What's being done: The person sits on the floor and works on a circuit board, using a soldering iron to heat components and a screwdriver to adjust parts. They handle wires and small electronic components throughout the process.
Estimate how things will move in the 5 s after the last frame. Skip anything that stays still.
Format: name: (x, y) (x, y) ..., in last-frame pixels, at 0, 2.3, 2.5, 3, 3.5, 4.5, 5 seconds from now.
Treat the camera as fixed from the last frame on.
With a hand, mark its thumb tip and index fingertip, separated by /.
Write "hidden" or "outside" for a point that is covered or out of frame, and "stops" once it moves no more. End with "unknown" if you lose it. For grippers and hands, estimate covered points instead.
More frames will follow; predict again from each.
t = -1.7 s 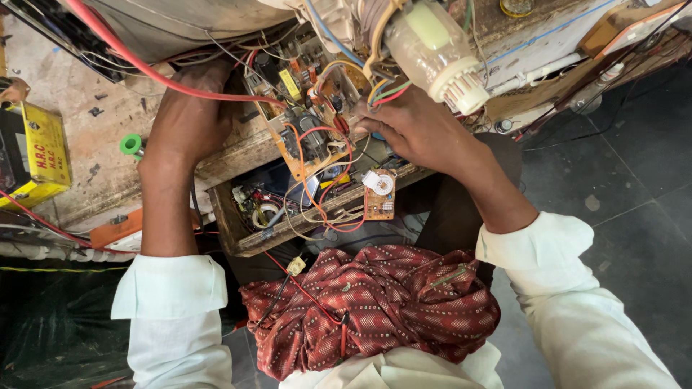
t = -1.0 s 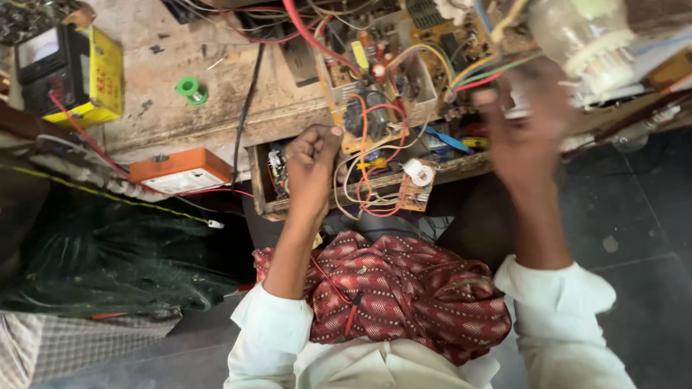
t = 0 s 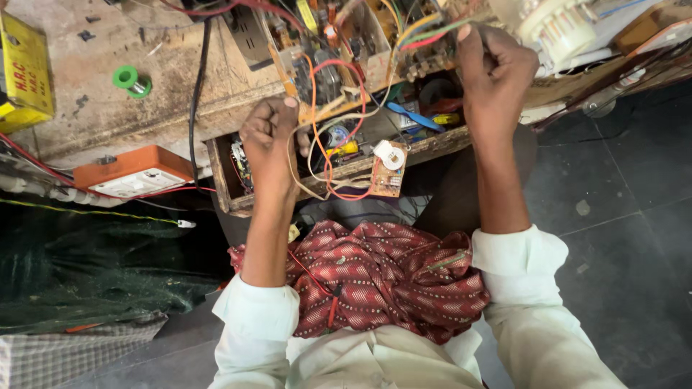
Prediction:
small green and tan circuit board with white socket: (387, 171) (387, 171) (387, 171) (373, 194) (368, 220) (354, 207) (348, 205)
large TV main circuit board: (362, 52) (330, 92) stops
left hand: (290, 100)/(295, 112) (88, 13)/(68, 10) (159, 149)/(149, 148) (338, 228)/(349, 195) (331, 248)/(333, 220) (317, 232)/(309, 236) (339, 246)/(306, 219)
right hand: (466, 25)/(469, 61) (524, 101)/(522, 102) (481, 149)/(486, 133) (390, 200)/(391, 176) (382, 221)/(393, 199) (359, 219)/(368, 229) (363, 220)/(366, 225)

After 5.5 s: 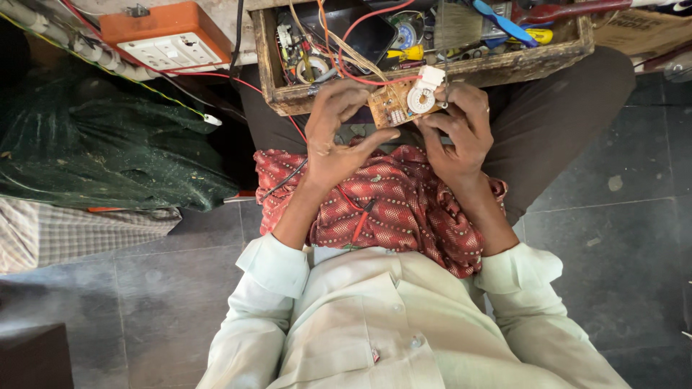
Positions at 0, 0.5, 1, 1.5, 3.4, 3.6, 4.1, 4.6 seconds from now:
small green and tan circuit board with white socket: (405, 99) (405, 101) (396, 99) (379, 75) (359, 63) (359, 64) (357, 66) (363, 65)
left hand: (396, 133)/(365, 91) (396, 138)/(367, 95) (382, 143)/(371, 94) (340, 59)/(356, 51) (370, 80)/(356, 31) (371, 83)/(358, 32) (370, 83)/(358, 32) (376, 83)/(364, 33)
right hand: (415, 116)/(430, 119) (416, 117)/(432, 119) (407, 117)/(428, 107) (410, 83)/(415, 28) outside outside outside outside

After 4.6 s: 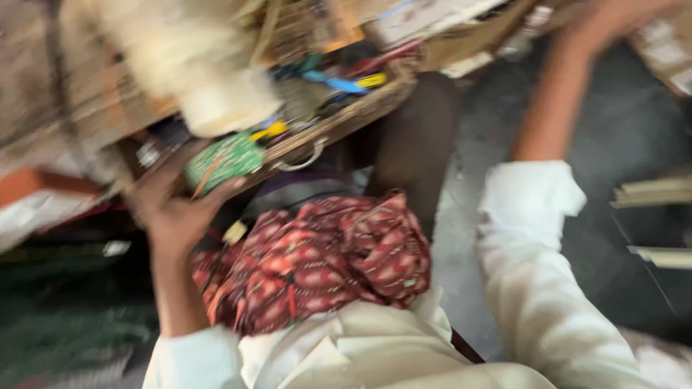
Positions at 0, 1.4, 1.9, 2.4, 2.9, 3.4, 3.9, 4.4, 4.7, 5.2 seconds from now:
black-handled soldering iron: hidden (347, 112) (330, 139) (340, 134) (342, 120) (343, 102) (342, 107) (347, 112) (350, 123) (355, 133)
left hand: (240, 177)/(205, 141) (232, 182)/(195, 149) (229, 177)/(199, 143) (227, 179)/(197, 141) (232, 177)/(201, 143) (233, 178)/(199, 142) (230, 179)/(197, 140) (227, 179)/(193, 145) (229, 183)/(199, 147) (224, 184)/(213, 160)
right hand: outside (391, 104)/(384, 111) (366, 150)/(379, 129) (374, 144)/(381, 127) (372, 127)/(382, 109) (381, 105)/(385, 85) (381, 102)/(387, 92) (387, 109)/(392, 107) (390, 121)/(393, 121) (398, 131)/(404, 129)

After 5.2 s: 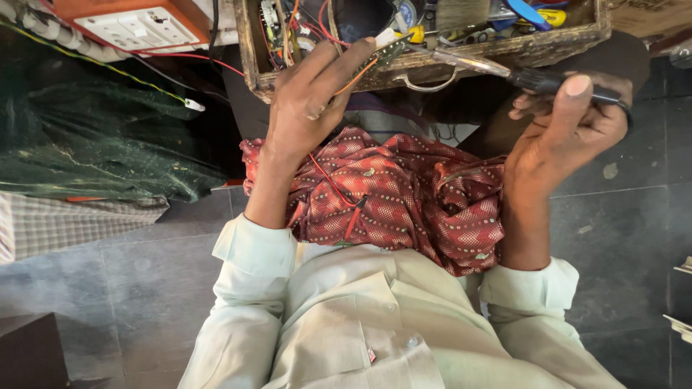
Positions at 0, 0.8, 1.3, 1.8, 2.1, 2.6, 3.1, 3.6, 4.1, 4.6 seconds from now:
small green and tan circuit board with white socket: (383, 54) (368, 52) (371, 52) (369, 56) (375, 47) (385, 53) (385, 49) (388, 52) stops
black-handled soldering iron: (514, 75) (671, 40) outside (668, 13) (598, 52) (479, 118) (469, 111) (478, 101) (474, 110) (479, 111)
left hand: (356, 76)/(369, 40) (366, 78)/(356, 24) (370, 80)/(360, 23) (365, 81)/(354, 12) (373, 75)/(358, 16) (387, 82)/(363, 30) (389, 79)/(364, 30) (388, 76)/(370, 34) stops
right hand: (579, 88)/(576, 91) outside outside outside outside (495, 159)/(526, 145) (478, 155)/(506, 136) (500, 142)/(517, 123) (494, 144)/(513, 127) (506, 147)/(525, 128)

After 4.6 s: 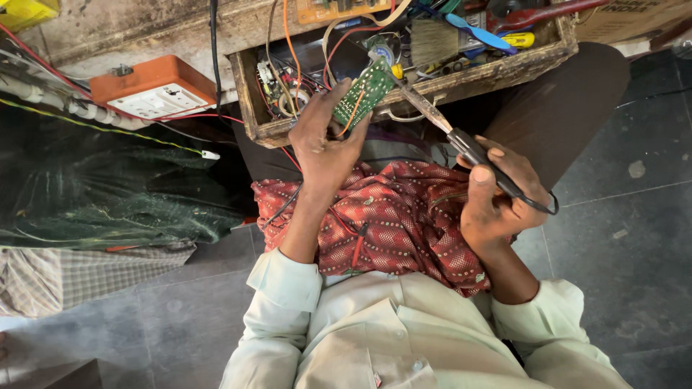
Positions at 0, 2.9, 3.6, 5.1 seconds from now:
small green and tan circuit board with white socket: (363, 94) (334, 92) (358, 107) (380, 118)
left hand: (367, 112)/(345, 78) (330, 103)/(322, 66) (357, 116)/(350, 82) (370, 126)/(371, 94)
right hand: (485, 167)/(501, 147) outside (401, 97)/(395, 76) (625, 9)/outside

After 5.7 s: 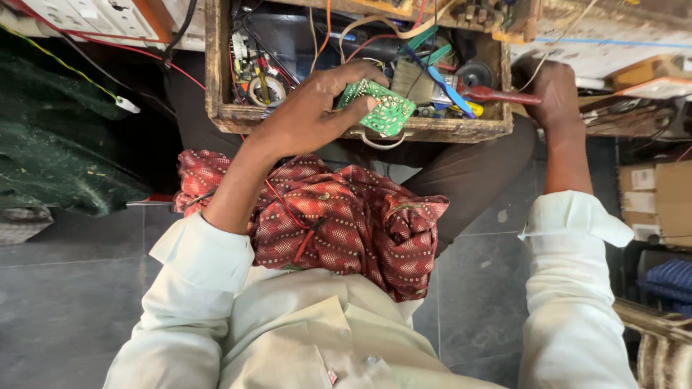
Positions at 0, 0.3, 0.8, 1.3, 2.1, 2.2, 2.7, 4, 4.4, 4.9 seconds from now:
thin flat metal tool: hidden hidden hidden hidden hidden (617, 123) (472, 94) (433, 118) (429, 126) (431, 124)
left hand: (370, 105)/(381, 83) (367, 107)/(377, 81) (371, 109)/(381, 84) (372, 109)/(381, 84) (374, 111)/(376, 80) (375, 111)/(375, 82) (381, 114)/(381, 84) (376, 112)/(376, 86) stops
right hand: (516, 84)/(522, 80) (517, 86)/(515, 74) (522, 90)/(518, 74) (521, 87)/(517, 75) (585, 102)/(589, 99) (612, 119)/(620, 113) (484, 105)/(488, 90) (391, 105)/(402, 99) (377, 98)/(393, 102) (378, 97)/(393, 102)

